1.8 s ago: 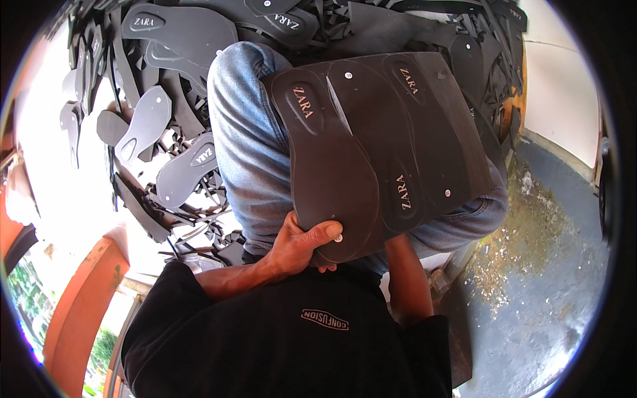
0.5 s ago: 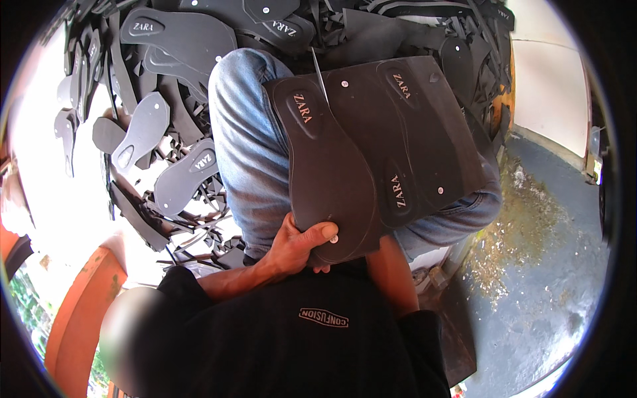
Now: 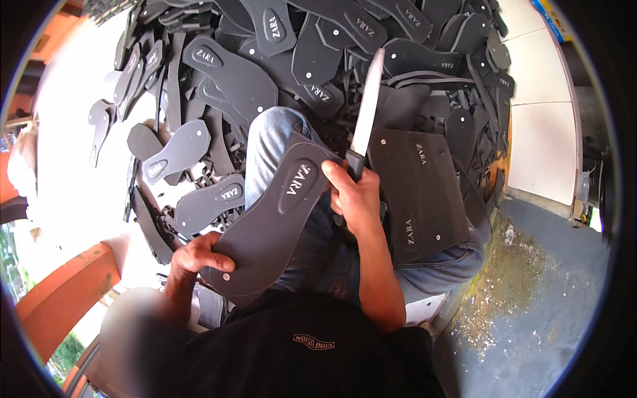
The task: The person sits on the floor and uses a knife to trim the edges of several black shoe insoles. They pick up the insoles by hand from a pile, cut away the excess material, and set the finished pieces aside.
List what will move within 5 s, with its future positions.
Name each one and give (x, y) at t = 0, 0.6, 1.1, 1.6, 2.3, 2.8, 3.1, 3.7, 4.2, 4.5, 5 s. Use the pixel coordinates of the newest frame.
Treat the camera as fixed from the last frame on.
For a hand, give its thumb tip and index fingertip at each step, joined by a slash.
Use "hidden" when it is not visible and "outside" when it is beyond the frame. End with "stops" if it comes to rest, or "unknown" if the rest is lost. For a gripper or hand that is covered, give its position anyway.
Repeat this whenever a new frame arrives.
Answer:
long kitchen knife with black handle: (364, 119) (385, 233) (378, 247) (385, 215) (511, 204) (418, 254) (404, 249) (393, 228) (373, 231) (385, 176) (478, 208)
black ZARA insole: (271, 221) (315, 239) (340, 254) (347, 256) (409, 148) (387, 197) (371, 203) (337, 225) (338, 254) (342, 259) (365, 183)
left hand: (227, 257)/(239, 245) (323, 166)/(321, 163) (367, 193)/(357, 192) (376, 210)/(362, 204) (390, 200)/(399, 189) (403, 221)/(404, 213) (387, 234)/(389, 224) (322, 166)/(323, 169) (365, 197)/(363, 200) (381, 211)/(374, 214) (405, 212)/(405, 208)
right hand: (337, 160)/(341, 180) (397, 265)/(382, 271) (391, 276)/(381, 279) (397, 247)/(391, 256) (469, 201)/(460, 205) (419, 282)/(405, 288) (410, 276)/(397, 284) (376, 262)/(371, 271) (387, 257)/(376, 270) (399, 212)/(385, 229) (429, 221)/(422, 224)

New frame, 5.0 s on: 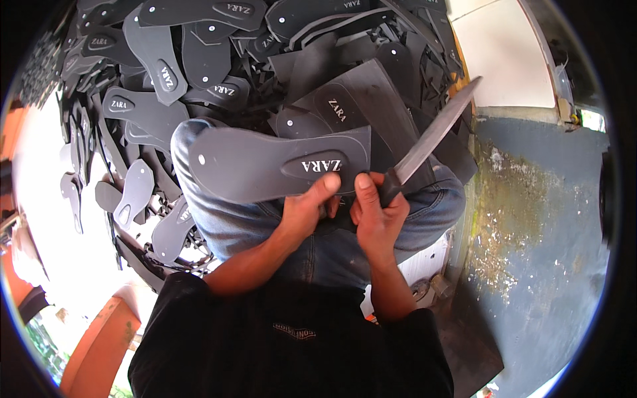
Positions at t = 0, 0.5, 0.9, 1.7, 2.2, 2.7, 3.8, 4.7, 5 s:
long kitchen knife with black handle: (426, 144) (373, 216) (348, 204) (417, 183) (424, 176) (439, 196) (362, 261) (346, 234) (337, 218)
black ZARA insole: (277, 164) (291, 175) (274, 184) hidden hidden hidden hidden hidden hidden
black ZARA insole: (301, 126) (301, 126) (301, 126) (301, 126) (322, 155) (260, 163) (293, 197) (279, 183) (277, 183)
black rubber sheet: (366, 111) (366, 111) (366, 111) (366, 111) (376, 134) (331, 124) (346, 173) (330, 159) (328, 158)
left hand: (333, 178)/(336, 174) (325, 193)/(333, 191) (312, 212)/(314, 205) (223, 9)/(233, 13) (302, 149)/(285, 135) (302, 184)/(306, 179) (306, 199)/(318, 203) (307, 208)/(315, 208) (306, 207)/(315, 208)
right hand: (365, 180)/(361, 185) (380, 247)/(366, 260) (363, 235)/(360, 257) (397, 209)/(379, 223) (394, 190)/(382, 194) (412, 220)/(389, 220) (376, 285)/(367, 302) (361, 263)/(359, 274) (353, 254)/(349, 263)

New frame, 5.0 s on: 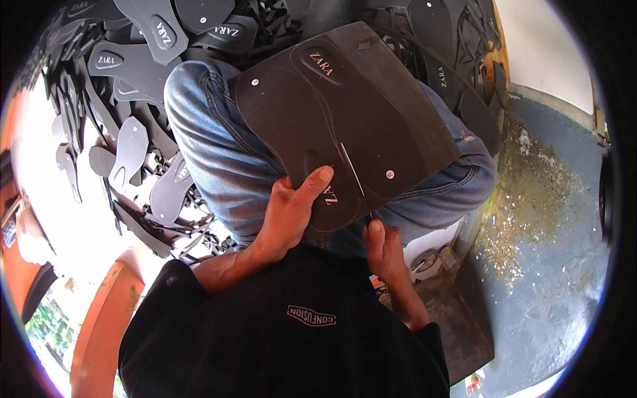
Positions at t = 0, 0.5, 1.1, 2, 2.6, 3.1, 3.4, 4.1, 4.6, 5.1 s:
long kitchen knife with black handle: (356, 179) (348, 158) (343, 131) (330, 98) (320, 84) (312, 77) (307, 73) (265, 53) (281, 68) (303, 90)
black ZARA insole: (294, 142) (295, 142) (299, 141) (296, 139) (293, 140) (291, 140) (290, 141) (272, 156) (265, 162) (254, 202)
black rubber sheet: (364, 113) (363, 113) (365, 114) (359, 113) (351, 110) (342, 108) (341, 108) (385, 106) outside outside
left hand: (325, 168)/(334, 168) (325, 171)/(332, 177) (331, 164)/(337, 186) (326, 161)/(336, 182) (317, 163)/(328, 188) (313, 164)/(325, 189) (310, 167)/(323, 189) (280, 185)/(292, 189) (270, 200)/(284, 202) (232, 144)/(255, 141)
right hand: (372, 223)/(366, 231) (366, 208)/(358, 222) (343, 198)/(343, 181) (319, 185)/(330, 160) (318, 165)/(327, 143) (320, 155)/(329, 137) (324, 151)/(332, 135) (298, 90)/(304, 84) (304, 86)/(307, 123) (288, 166)/(297, 175)

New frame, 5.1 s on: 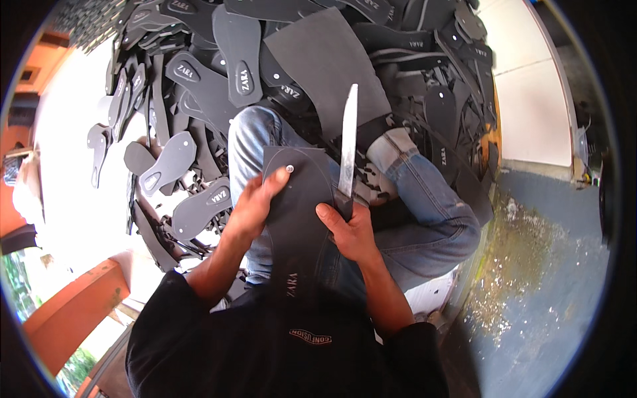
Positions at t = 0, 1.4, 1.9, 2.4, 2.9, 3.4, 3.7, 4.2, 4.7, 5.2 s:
long kitchen knife with black handle: (347, 152) (424, 128) (436, 203) (397, 238) (399, 190) (358, 208) (346, 159) (472, 171) (401, 241) (396, 252)
black ZARA insole: (299, 224) (329, 233) (340, 176) (335, 186) (324, 202) (312, 237) (317, 246) (345, 144) (338, 181) (333, 186)
left hand: (292, 178)/(300, 183) (328, 169)/(341, 188) (371, 196)/(372, 187) (361, 214)/(364, 202) (306, 185)/(312, 180) (328, 162)/(328, 174) (346, 180)/(344, 189) (371, 190)/(375, 178) (378, 203)/(377, 194) (371, 211)/(372, 200)
right hand: (326, 205)/(329, 215) (398, 173)/(390, 179) (420, 239)/(402, 247) (402, 264)/(391, 275) (365, 237)/(365, 237) (376, 239)/(369, 257) (372, 200)/(366, 221) (420, 189)/(416, 198) (404, 269)/(388, 279) (399, 277)/(387, 289)

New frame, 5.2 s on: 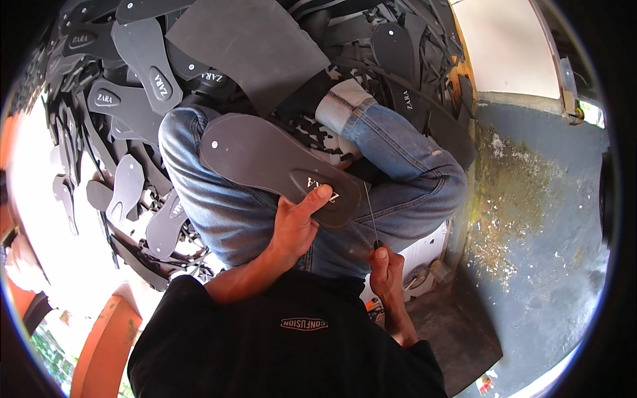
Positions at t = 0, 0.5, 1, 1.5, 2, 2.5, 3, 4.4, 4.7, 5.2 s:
long kitchen knife with black handle: (372, 219) (356, 201) (387, 160) (372, 150) (345, 116) (438, 67) (409, 63) (398, 62) (272, 98) (319, 90)
black ZARA insole: (279, 167) (266, 169) (265, 177) outside stops
slim dark sharpening tool: hidden hidden hidden hidden hidden hidden hidden (122, 210) (224, 105) (204, 110)
left hand: (324, 189)/(325, 173) (315, 195)/(315, 180) (317, 221)/(318, 203) (85, 141)/(87, 130) (161, 275)/(161, 275) (156, 138)/(153, 129) (202, 87)/(196, 75) (151, 224)/(140, 218) (218, 141)/(220, 131) (217, 146)/(215, 136)
right hand: (380, 248)/(372, 259) (370, 236)/(367, 253) (388, 193)/(371, 219) (363, 187)/(351, 193) (342, 158)/(346, 161) (415, 98)/(409, 103) (392, 87)/(389, 93) (388, 105)/(375, 104) (309, 133)/(306, 132) (327, 126)/(323, 137)

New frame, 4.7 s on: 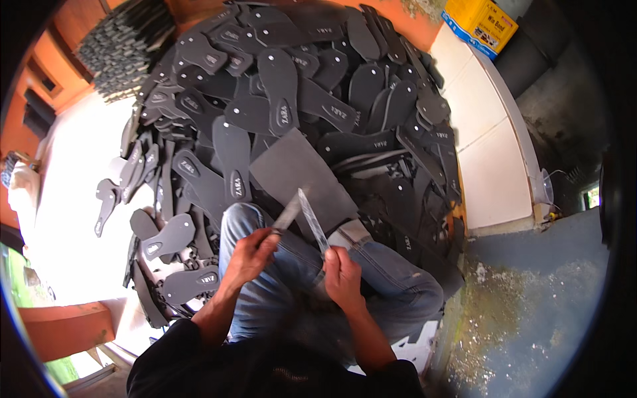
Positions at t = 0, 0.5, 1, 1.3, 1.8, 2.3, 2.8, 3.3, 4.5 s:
long kitchen knife with black handle: (315, 226) (344, 228) (340, 237) (319, 242) (311, 244) (306, 243) (308, 241) (366, 264) (330, 239)
black rubber sheet: (303, 181) (303, 181) (303, 181) (303, 181) (303, 181) (303, 181) (303, 181) (303, 181) (237, 216)
slim dark sharpening tool: (284, 219) (268, 216) (275, 227) (283, 248) (292, 256) (290, 255) (249, 254) (217, 247) hidden
left hand: (274, 240)/(275, 234) (271, 243)/(269, 236) (273, 252)/(271, 242) (282, 255)/(279, 245) (282, 261)/(278, 251) (271, 259)/(268, 248) (243, 258)/(238, 249) (285, 213)/(273, 206) (255, 219)/(288, 199)
right hand: (331, 253)/(329, 253) (343, 252)/(339, 259) (340, 262)/(335, 270) (332, 265)/(329, 275) (335, 271)/(333, 277) (325, 265)/(322, 276) (326, 267)/(323, 277) (354, 287)/(360, 284) (305, 274)/(302, 269)

